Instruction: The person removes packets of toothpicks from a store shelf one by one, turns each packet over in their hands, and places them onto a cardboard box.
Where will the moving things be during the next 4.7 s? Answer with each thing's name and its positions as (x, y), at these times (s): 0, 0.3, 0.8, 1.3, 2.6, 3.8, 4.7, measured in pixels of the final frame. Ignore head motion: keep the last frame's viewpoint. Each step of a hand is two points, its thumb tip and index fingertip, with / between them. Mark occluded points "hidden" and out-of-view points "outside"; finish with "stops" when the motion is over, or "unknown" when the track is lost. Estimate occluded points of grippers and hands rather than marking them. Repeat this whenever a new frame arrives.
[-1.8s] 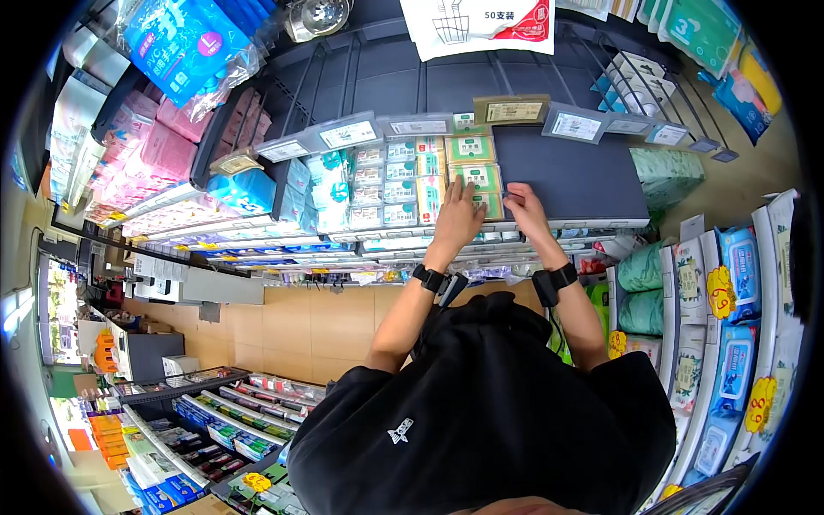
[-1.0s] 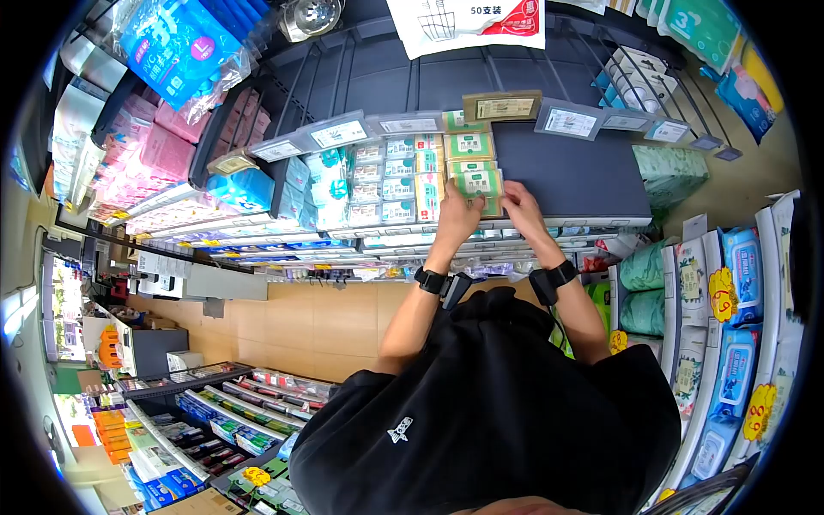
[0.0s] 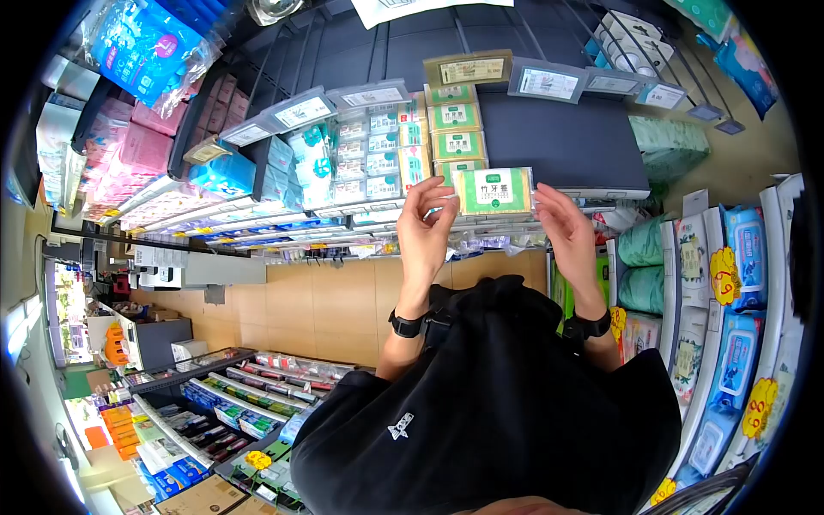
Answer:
green and white toothpick packet: (493, 192) (504, 207) (514, 219) (523, 231) (512, 223) (514, 233) (506, 231)
left hand: (454, 203)/(442, 181) (464, 215)/(451, 192) (479, 230)/(470, 208) (518, 256)/(499, 208) (497, 230)/(471, 200) (479, 217)/(478, 218) (468, 213)/(467, 233)
right hand: (542, 213)/(540, 187) (553, 227)/(553, 197) (553, 234)/(555, 203) (530, 249)/(536, 208) (544, 242)/(543, 225) (554, 241)/(553, 225) (546, 247)/(545, 231)

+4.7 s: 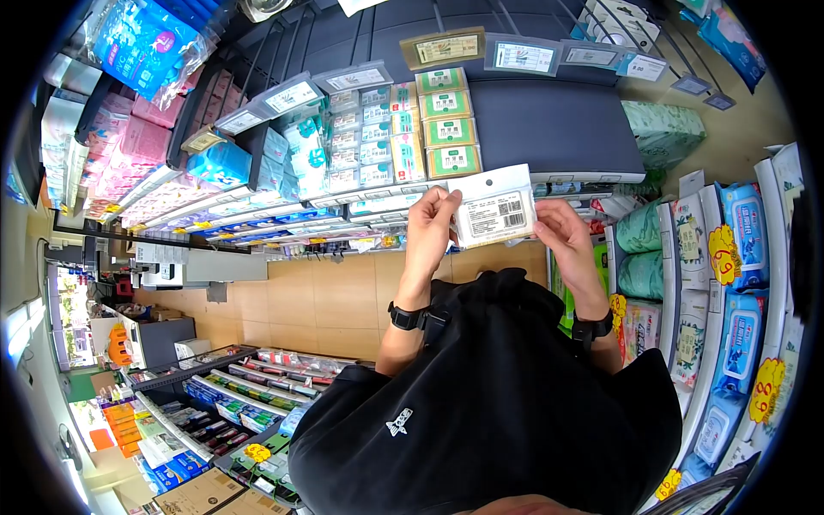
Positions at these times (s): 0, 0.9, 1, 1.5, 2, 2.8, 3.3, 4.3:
green and white toothpick packet: (494, 209) (505, 245) (499, 256) (498, 225) (509, 207) (509, 207) (511, 206) (522, 214)
left hand: (456, 192)/(455, 211) (484, 218)/(492, 228) (493, 222)/(496, 233) (476, 208)/(481, 213) (474, 214)/(477, 215) (472, 213)/(474, 213) (473, 212)/(480, 207) (490, 220)/(476, 191)
right hand: (536, 224)/(534, 208) (539, 218)/(533, 207) (529, 226)/(524, 215) (531, 220)/(518, 215) (544, 213)/(542, 193) (546, 210)/(543, 198) (548, 211)/(545, 202) (564, 221)/(570, 193)

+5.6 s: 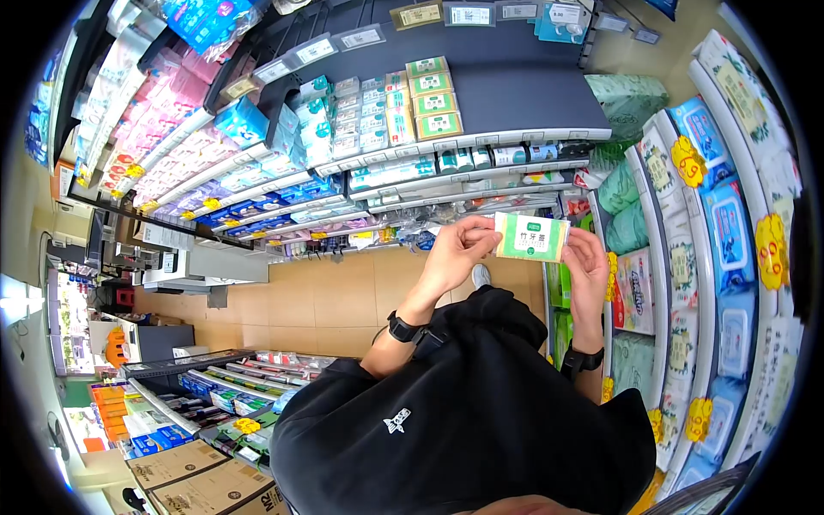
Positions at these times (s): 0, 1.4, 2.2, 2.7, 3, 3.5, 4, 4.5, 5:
green and white toothpick packet: (532, 238) outside (600, 501) (600, 492) (602, 491) (602, 490) (608, 492) stops
left hand: (497, 237)/(498, 230) (593, 486)/(597, 480) (599, 480)/(602, 473) (595, 474)/(597, 467) (595, 476)/(597, 468) (598, 469)/(607, 460) (605, 481)/(609, 476) outside/(622, 512) (570, 509)/(577, 501)
right hand: (565, 249)/(570, 232) outside/(592, 511) (589, 500)/(593, 495) (591, 491)/(592, 487) (592, 489)/(594, 485) (588, 491)/(591, 486) (591, 496)/(594, 491) outside/(610, 514) outside/(593, 504)

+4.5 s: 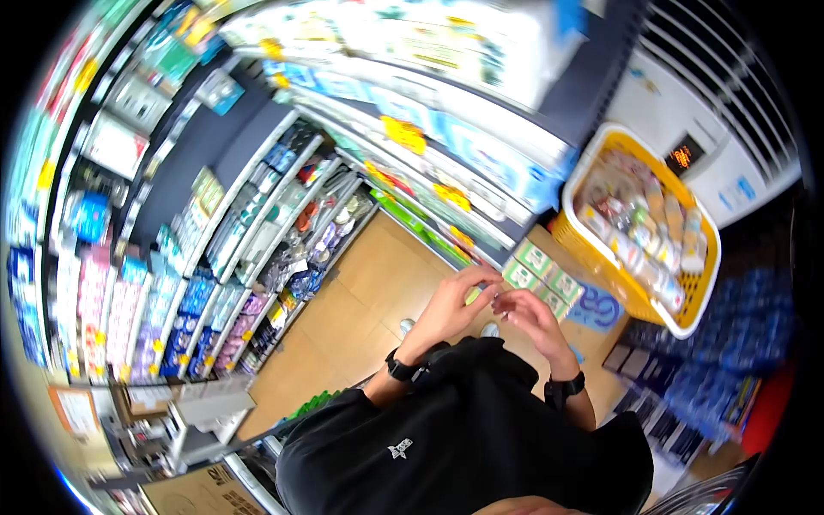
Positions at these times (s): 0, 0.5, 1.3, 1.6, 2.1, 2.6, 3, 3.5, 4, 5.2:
left hand: (493, 288)/(497, 279) (304, 295)/(306, 285) (204, 307)/(204, 301) (202, 292)/(204, 286) (197, 247)/(199, 245) (197, 237)/(198, 236) (192, 218)/(194, 219) (202, 206)/(200, 210) (209, 205)/(205, 212) (206, 214)/(207, 218)
right hand: (509, 316)/(503, 299) (372, 304)/(362, 285) (231, 297)/(229, 284) (225, 278)/(225, 267) (212, 222)/(210, 219) (201, 202)/(201, 202) (202, 199)/(203, 198) (213, 191)/(217, 189) (215, 194)/(220, 190) (219, 197)/(222, 191)

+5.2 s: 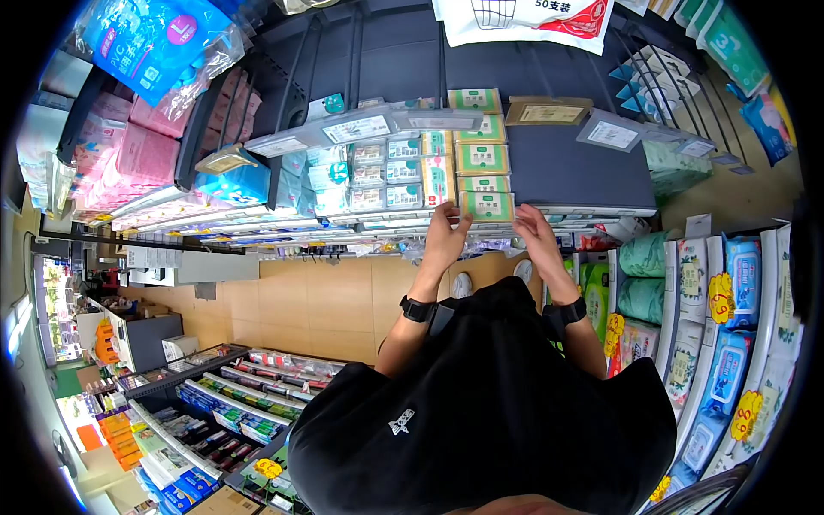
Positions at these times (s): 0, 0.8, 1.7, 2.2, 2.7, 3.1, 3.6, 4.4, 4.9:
green and white toothpick packet: (487, 206) (505, 214) (509, 214) (510, 213) (509, 224) stops
left hand: (468, 215)/(453, 204) (472, 230)/(466, 208) (471, 231)/(466, 211) (484, 237)/(477, 209) (521, 260)/(489, 194) (517, 258)/(477, 187) (469, 220)/(466, 188) (477, 197)/(473, 209) (476, 198)/(470, 214)
right hand: (516, 224)/(518, 206) (541, 247)/(544, 218) (552, 244)/(554, 216) (519, 245)/(534, 205) (513, 271)/(513, 213) (522, 262)/(530, 211) (553, 230)/(554, 216) (548, 242)/(553, 221) (548, 244)/(554, 223)

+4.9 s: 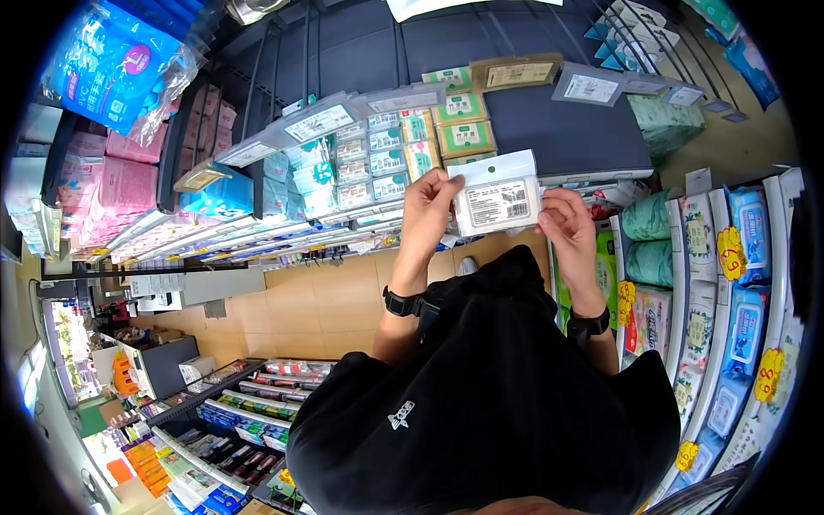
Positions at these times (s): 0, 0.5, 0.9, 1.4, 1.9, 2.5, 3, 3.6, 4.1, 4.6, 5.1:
green and white toothpick packet: (496, 196) (510, 194) (510, 257) (497, 195) (502, 198) (503, 196) (502, 201) (508, 220) (544, 263) (572, 353) (576, 410)
left hand: (460, 177)/(456, 194) (473, 193)/(472, 183) (502, 221)/(501, 231) (467, 202)/(465, 198) (464, 208)/(462, 202) (467, 209)/(466, 203) (465, 218)/(466, 203) (469, 226)/(465, 202) (508, 272)/(499, 241) (539, 363)/(535, 346) (547, 419)/(543, 406)
right hand: (542, 215)/(546, 193) (554, 201)/(556, 182) (529, 217)/(528, 196) (550, 209)/(536, 200) (545, 209)/(540, 203) (546, 204)/(543, 197) (547, 202)/(544, 194) (553, 218)/(556, 191) (587, 266)/(589, 246) (610, 359)/(614, 337) (611, 412)/(617, 394)

